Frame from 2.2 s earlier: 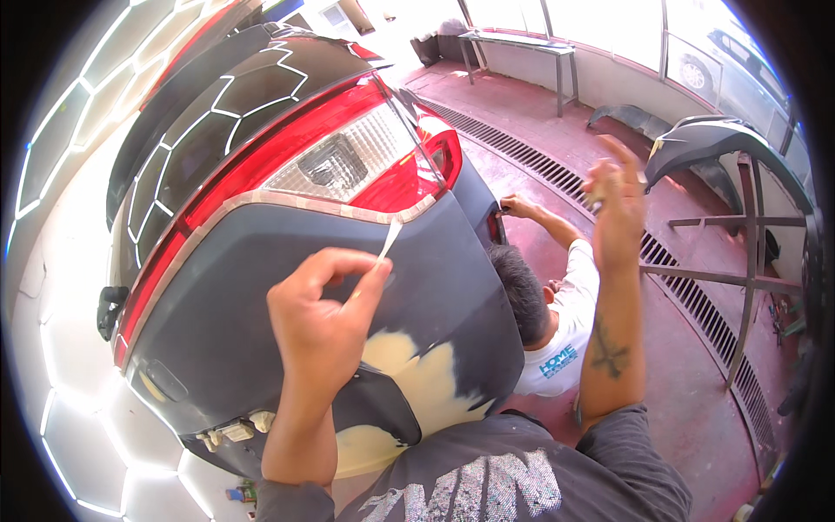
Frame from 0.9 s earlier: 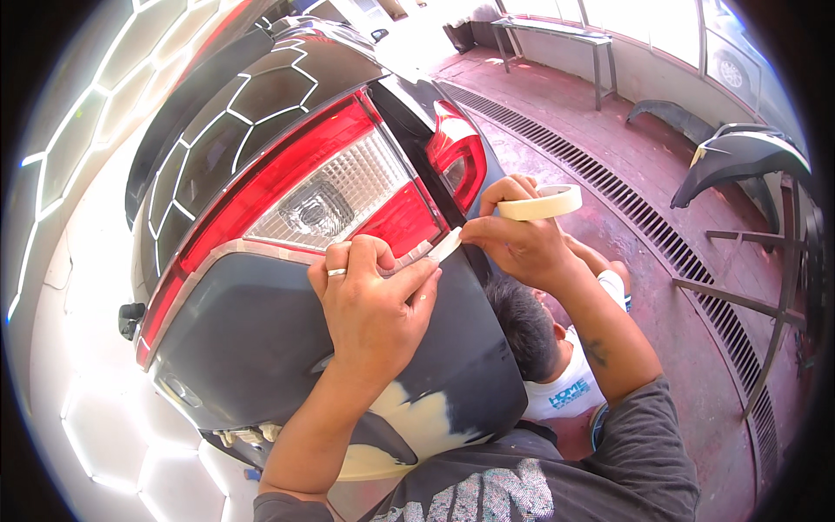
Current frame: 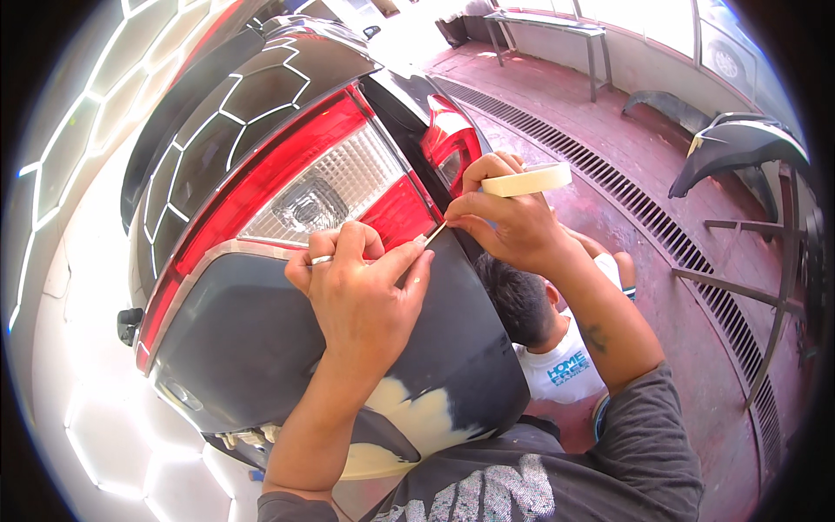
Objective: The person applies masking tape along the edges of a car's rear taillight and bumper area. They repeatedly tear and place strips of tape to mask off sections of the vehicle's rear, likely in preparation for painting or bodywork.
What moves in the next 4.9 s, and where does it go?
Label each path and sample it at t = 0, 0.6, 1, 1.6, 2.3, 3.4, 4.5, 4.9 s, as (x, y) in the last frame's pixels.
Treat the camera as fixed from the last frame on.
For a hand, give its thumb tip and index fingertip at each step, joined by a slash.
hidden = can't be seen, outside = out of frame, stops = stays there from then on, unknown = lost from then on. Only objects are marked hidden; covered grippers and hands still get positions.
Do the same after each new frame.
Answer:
roll of cream masking tape: (527, 179) (522, 192) (514, 181) (529, 236) (535, 215) (527, 187) (566, 379) (564, 380)
dark grey car tailgate: (280, 298) (280, 298) (280, 298) (280, 298) (280, 298) (280, 298) (241, 384) (270, 399)
left hand: (419, 259)/(419, 245) (371, 264)/(359, 247) (331, 332)/(311, 318) (295, 416)/(273, 405) (299, 426)/(276, 416) (283, 436)/(259, 424) unknown
right hand: (455, 225)/(457, 216) (450, 230)/(449, 212) (449, 226)/(448, 216) (460, 251)/(452, 220) (460, 213)/(464, 206) (441, 203)/(461, 167) (508, 384)/(543, 334) (489, 385)/(526, 338)

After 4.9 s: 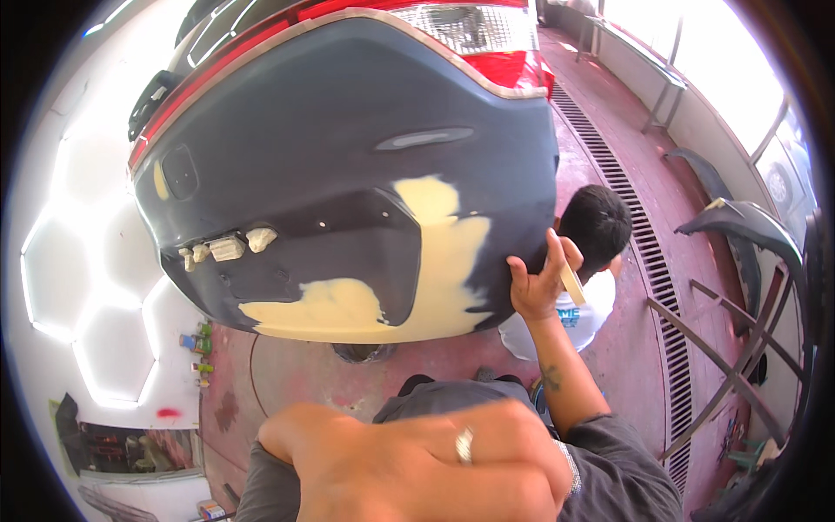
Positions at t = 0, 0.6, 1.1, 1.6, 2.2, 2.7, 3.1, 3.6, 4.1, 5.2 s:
roll of cream masking tape: (570, 281) (590, 295) (623, 337) (594, 366) (548, 437) (521, 433) (499, 418) (451, 398) (363, 360) (193, 317)
dark grey car tailgate: (333, 146) (261, 203) (225, 306) (87, 312) hidden hidden hidden hidden hidden hidden
left hand: outside (361, 467)/(363, 458) (366, 516)/(361, 505) (377, 511)/(368, 495) (387, 517)/(380, 499) (399, 503)/(394, 499) outside outside (304, 507)/(308, 508) (192, 330)/(185, 318)
right hand: (503, 261)/(549, 230) (537, 256)/(572, 238) (603, 297)/(602, 254) (531, 347)/(545, 318) (542, 432)/(555, 408) (524, 436)/(526, 427) (494, 433)/(502, 417) (447, 407)/(457, 398) (362, 371)/(374, 364) (195, 333)/(195, 326)

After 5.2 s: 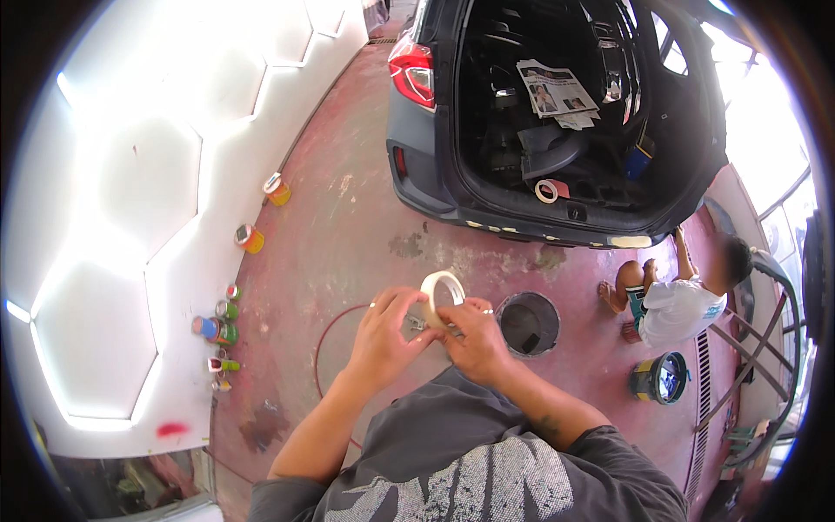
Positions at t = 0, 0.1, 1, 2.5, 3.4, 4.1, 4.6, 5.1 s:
roll of cream masking tape: (442, 299) (437, 286) (460, 178) (475, 141) (461, 136) stops
left hand: (432, 329)/(423, 300) (427, 313)/(417, 285) (440, 178)/(438, 175) (431, 136)/(434, 131) (426, 134)/(433, 129) (424, 136)/(431, 131) (426, 132)/(431, 127) (426, 128)/(431, 123)
right hand: (434, 334)/(437, 318) (427, 318)/(430, 307) (450, 185)/(453, 187) (449, 126)/(444, 138) (434, 124)/(432, 129) stops

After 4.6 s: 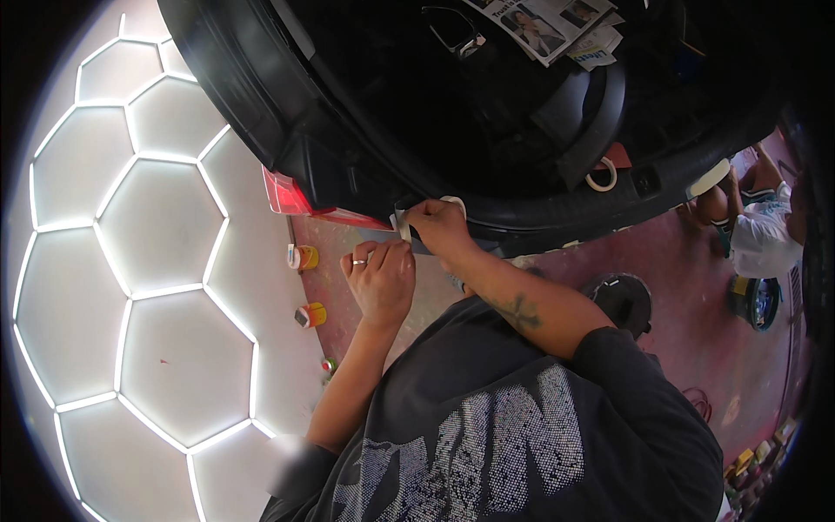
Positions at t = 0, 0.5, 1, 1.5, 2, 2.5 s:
left hand: (405, 253)/(406, 246) (401, 246)/(403, 238) (399, 244)/(399, 240) (397, 242)/(395, 239) (391, 240)/(388, 235) (368, 235)/(366, 234)
right hand: (405, 214)/(406, 220) (405, 208)/(403, 215) (402, 205)/(398, 212) (403, 223)/(395, 208) (409, 243)/(405, 218) (405, 243)/(401, 223)

